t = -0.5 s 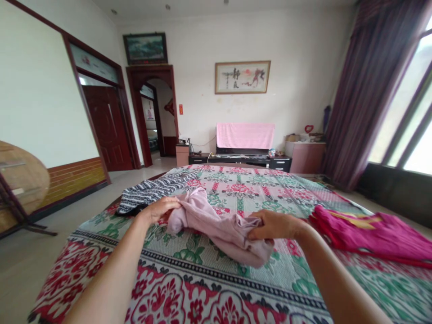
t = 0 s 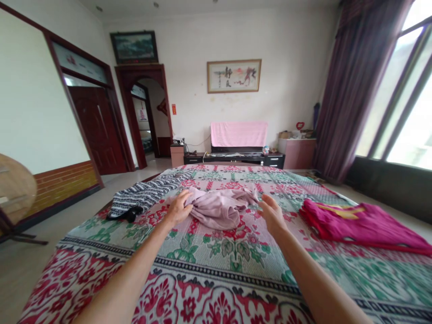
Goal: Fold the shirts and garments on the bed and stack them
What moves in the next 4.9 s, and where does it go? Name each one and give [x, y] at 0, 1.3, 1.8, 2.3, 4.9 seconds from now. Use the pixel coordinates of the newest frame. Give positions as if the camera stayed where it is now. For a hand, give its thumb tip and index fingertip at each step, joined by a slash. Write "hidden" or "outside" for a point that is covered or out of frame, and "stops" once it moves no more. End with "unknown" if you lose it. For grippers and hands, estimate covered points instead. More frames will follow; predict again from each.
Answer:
light pink shirt: [220, 208] [211, 208] [209, 209] [210, 209] [228, 206]
left hand: [190, 204]/[194, 194] [170, 195]/[174, 192] [165, 201]/[164, 204] [168, 200]/[169, 200] [176, 198]/[178, 198]
right hand: [260, 201]/[262, 195] [227, 206]/[222, 211] [232, 227]/[225, 213] [238, 220]/[232, 216] [276, 183]/[276, 184]

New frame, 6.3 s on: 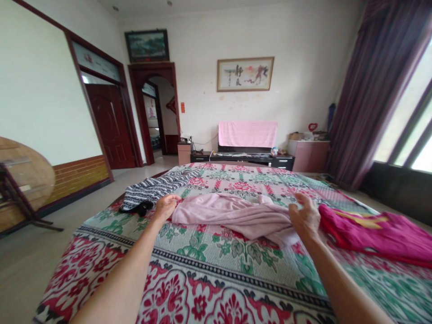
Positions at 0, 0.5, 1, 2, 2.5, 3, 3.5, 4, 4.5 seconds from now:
left hand: [176, 203]/[181, 200] [181, 215]/[186, 213] [183, 198]/[185, 198] [202, 214]/[204, 215] [203, 219]/[207, 221] [190, 198]/[189, 205] [165, 186]/[161, 196] [160, 188]/[163, 187] [179, 206]/[178, 208]
right hand: [294, 204]/[294, 194] [250, 215]/[245, 209] [253, 211]/[246, 206] [251, 217]/[246, 216] stops

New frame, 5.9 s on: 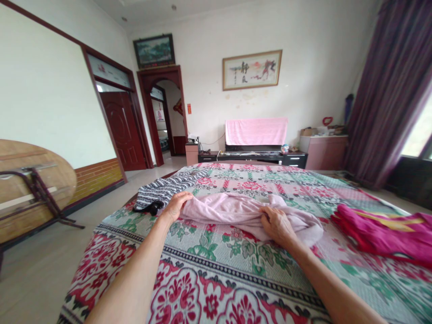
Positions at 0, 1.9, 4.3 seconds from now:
light pink shirt: [248, 214] [238, 215] [233, 215]
left hand: [192, 197]/[193, 198] [185, 199]/[183, 198] [179, 199]/[180, 197]
right hand: [265, 216]/[259, 214] [309, 212]/[306, 210] [290, 198]/[285, 196]

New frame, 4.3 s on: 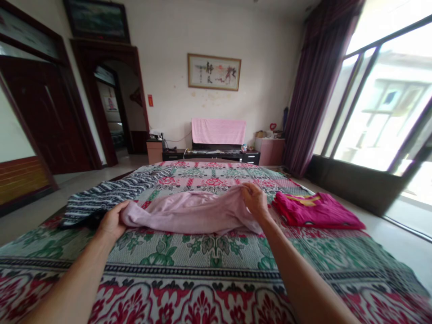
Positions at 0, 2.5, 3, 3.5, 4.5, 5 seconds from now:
light pink shirt: [194, 212] [205, 188] [213, 180] [215, 146] [230, 121] [215, 182]
right hand: [243, 190]/[240, 189] [265, 148]/[264, 156] [267, 160]/[275, 160] [293, 103]/[288, 102] outside unknown

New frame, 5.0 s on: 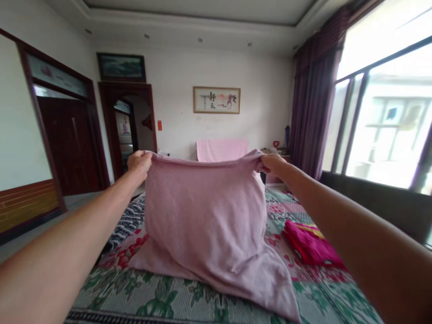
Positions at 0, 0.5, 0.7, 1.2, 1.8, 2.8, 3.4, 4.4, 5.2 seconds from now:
light pink shirt: [217, 216] [214, 233] [214, 233] [211, 232] [213, 229] [216, 228] [216, 229] [212, 230] [212, 230]

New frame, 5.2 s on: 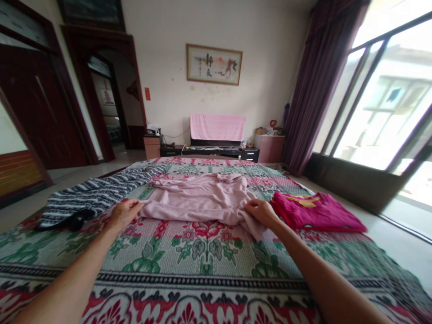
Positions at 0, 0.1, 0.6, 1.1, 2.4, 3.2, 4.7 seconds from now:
light pink shirt: [201, 200] [202, 200] [203, 200] [204, 199] [200, 201] [203, 180] [198, 192]
left hand: [144, 203]/[143, 206] [144, 204]/[142, 206] [144, 203]/[142, 204] [142, 203]/[141, 204] [153, 186]/[153, 187] [152, 189]/[154, 191] [128, 204]/[131, 204]
right hand: [247, 207]/[246, 209] [250, 204]/[249, 207] [246, 207]/[246, 206] [248, 213]/[253, 216] [244, 178]/[247, 183] [245, 194]/[240, 190] [251, 222]/[246, 228]

